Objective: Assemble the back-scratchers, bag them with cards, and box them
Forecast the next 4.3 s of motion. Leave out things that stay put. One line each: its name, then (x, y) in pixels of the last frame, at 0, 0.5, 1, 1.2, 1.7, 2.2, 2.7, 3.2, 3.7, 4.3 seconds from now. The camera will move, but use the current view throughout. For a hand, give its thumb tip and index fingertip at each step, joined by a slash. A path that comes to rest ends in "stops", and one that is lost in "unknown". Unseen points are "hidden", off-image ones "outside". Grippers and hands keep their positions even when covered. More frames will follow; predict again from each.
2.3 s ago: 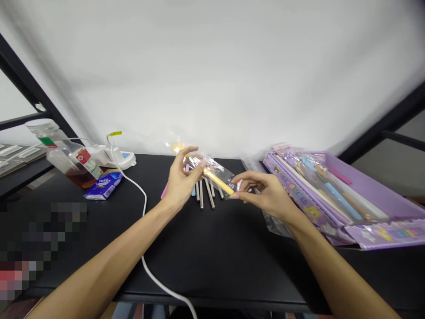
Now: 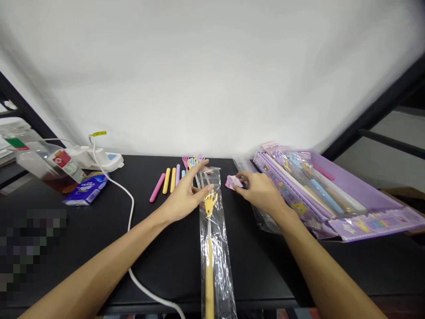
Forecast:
small pink label card: (234, 182) (233, 182) (232, 169) (217, 182) (223, 174) (220, 176) (219, 174) (218, 180) (218, 184) (214, 183)
left hand: (215, 187)/(210, 161) (215, 187)/(212, 162) (215, 188)/(211, 162) (216, 188)/(212, 161) (222, 198)/(216, 161) (222, 198)/(217, 161) (221, 194)/(214, 157) (221, 194)/(215, 158) (220, 193)/(211, 158) (218, 190)/(208, 157)
right hand: (235, 185)/(235, 178) (242, 180)/(239, 176) (240, 169)/(238, 169) (226, 183)/(224, 179) (234, 172)/(232, 168) (229, 173)/(228, 170) (224, 180)/(221, 170) (222, 183)/(220, 172) (222, 180)/(222, 176) (222, 181)/(222, 172)

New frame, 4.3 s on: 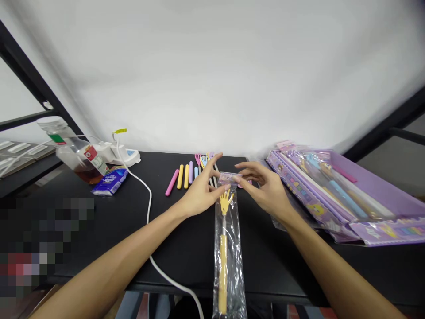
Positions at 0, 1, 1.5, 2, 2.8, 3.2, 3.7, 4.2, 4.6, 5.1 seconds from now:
yellow back-scratcher in clear bag: (226, 237) (344, 166) (338, 185) (331, 184) stops
small pink label card: (229, 179) (310, 117) (313, 149) hidden hidden hidden hidden hidden hidden hidden
purple back-scratcher claw on telescopic metal rod: (219, 162) (219, 162) (219, 162) (219, 162) (221, 170) (222, 172) (223, 175) (228, 173) (237, 163) (268, 164)
purple handle grip: (191, 172) (191, 172) (191, 172) (191, 172) (191, 172) (191, 171) (192, 169) (194, 162) (191, 157) (206, 163)
left hand: (232, 186)/(222, 154) (285, 171)/(284, 158) (293, 201)/(292, 196) (207, 161)/(206, 159) (190, 171)/(191, 166) (192, 173)/(191, 170) (188, 176)/(185, 174) (193, 167)/(189, 172) (185, 162)/(184, 163) (198, 168)/(204, 164)
right hand: (236, 178)/(235, 168) (335, 161)/(331, 155) (331, 178)/(322, 175) (269, 151)/(263, 151) (227, 187)/(221, 180) (228, 189)/(222, 185) (227, 188)/(223, 184) (231, 185)/(230, 169) (230, 174)/(232, 159) (269, 146)/(258, 167)

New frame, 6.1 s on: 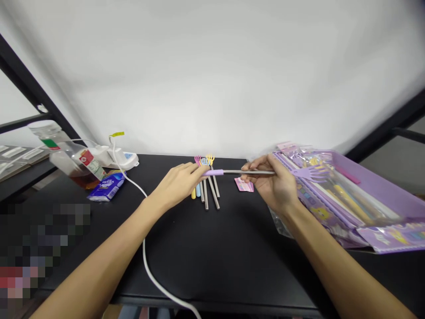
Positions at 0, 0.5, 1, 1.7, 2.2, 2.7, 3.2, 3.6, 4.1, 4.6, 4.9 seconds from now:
purple back-scratcher claw on telescopic metal rod: (269, 173) (274, 179) (269, 171) (250, 175) (249, 186) (248, 180) (245, 181) (242, 186) (241, 185) (247, 178) (263, 163)
purple handle grip: (210, 174) (213, 183) (207, 174) (201, 174) (210, 192) (206, 179) (210, 182) (203, 187) (214, 188) (204, 175) (198, 168)
left hand: (206, 177)/(206, 171) (216, 189)/(211, 186) (210, 181)/(214, 177) (200, 177)/(203, 172) (217, 188)/(210, 207) (209, 183)/(212, 177) (213, 186)/(213, 184) (218, 188)/(213, 197) (219, 191)/(220, 187) (224, 186)/(219, 183) (207, 175)/(206, 168)
right hand: (267, 151)/(258, 169) (269, 157)/(258, 172) (259, 158)/(262, 164) (255, 177)/(259, 177) (248, 188)/(257, 188) (250, 178)/(248, 183) (243, 183)/(238, 184) (241, 186)/(236, 189) (239, 187)/(236, 187) (230, 183)/(228, 178) (261, 161)/(260, 162)

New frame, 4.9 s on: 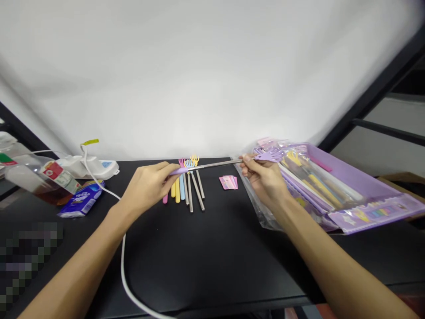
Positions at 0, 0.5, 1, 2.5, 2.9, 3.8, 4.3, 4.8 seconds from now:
purple back-scratcher claw on telescopic metal rod: (239, 161) (225, 166) (248, 157) (254, 159) (245, 161) (244, 160) (231, 172) (225, 181)
purple handle grip: (178, 171) (133, 181) (139, 213) (98, 185) (125, 191) hidden hidden (154, 220)
left hand: (187, 178)/(187, 171) (185, 171)/(188, 169) (205, 181)/(207, 172) (183, 170)/(180, 173) (197, 177)/(194, 172) (183, 175)/(179, 170) (197, 184)/(192, 189) (206, 193)/(203, 212)
right hand: (236, 160)/(238, 160) (231, 160)/(230, 161) (240, 155)/(235, 162) (320, 132)/(292, 151) (282, 138)/(264, 156) (290, 139)/(268, 152) (244, 158)/(230, 170) (227, 170)/(215, 182)

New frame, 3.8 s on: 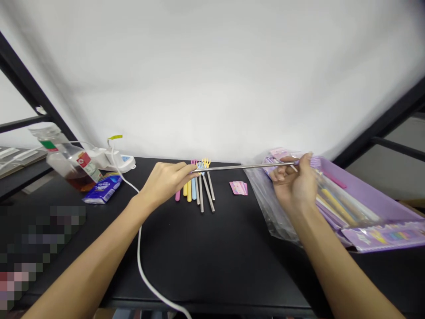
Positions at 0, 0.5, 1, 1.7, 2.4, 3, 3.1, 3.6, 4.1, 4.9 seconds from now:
purple back-scratcher claw on telescopic metal rod: (259, 166) (245, 176) (239, 184) (247, 172) (239, 184) (244, 172) (246, 169) (247, 171) (262, 169) (271, 163)
purple handle grip: hidden hidden (171, 213) (203, 183) hidden hidden hidden (141, 196) (137, 176) (200, 169)
left hand: (198, 175)/(195, 169) (211, 185)/(205, 189) (220, 193)/(216, 211) (212, 187)/(211, 181) (227, 193)/(224, 200) (201, 185)/(197, 196) (194, 183)/(190, 194) (207, 183)/(203, 182) (195, 174)/(190, 177) (201, 173)/(200, 166)
right hand: (306, 150)/(283, 161) (260, 164)/(245, 174) (244, 173)/(229, 184) (255, 164)/(254, 170) (233, 186)/(236, 183) (248, 169)/(252, 171) (258, 163)/(264, 165) (271, 153)/(270, 164) (311, 151)/(304, 165) (301, 143)/(296, 158)

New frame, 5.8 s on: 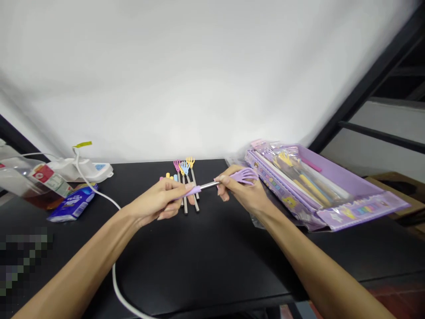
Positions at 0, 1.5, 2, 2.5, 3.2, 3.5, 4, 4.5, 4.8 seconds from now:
purple back-scratcher claw on telescopic metal rod: (224, 180) (228, 164) (245, 169) (249, 164) (235, 167) (243, 164) (230, 171) (222, 184) (220, 185)
purple handle grip: (190, 192) (129, 191) (126, 188) (127, 176) (166, 179) (174, 177) (190, 186) stops
left hand: (194, 183)/(192, 205) (179, 178)/(178, 177) (185, 180)/(185, 172) (176, 173)/(176, 170) (179, 180)/(179, 174) (178, 179)/(178, 175) (197, 189)/(197, 187) (185, 184)/(186, 180) (189, 190)/(190, 185)
right hand: (221, 175)/(221, 181) (255, 144)/(254, 158) (243, 149)/(239, 164) (286, 142)/(269, 160) (253, 147)/(254, 158) (273, 140)/(272, 156) (234, 154)/(238, 174) (225, 163)/(226, 182) (220, 171)/(234, 193)

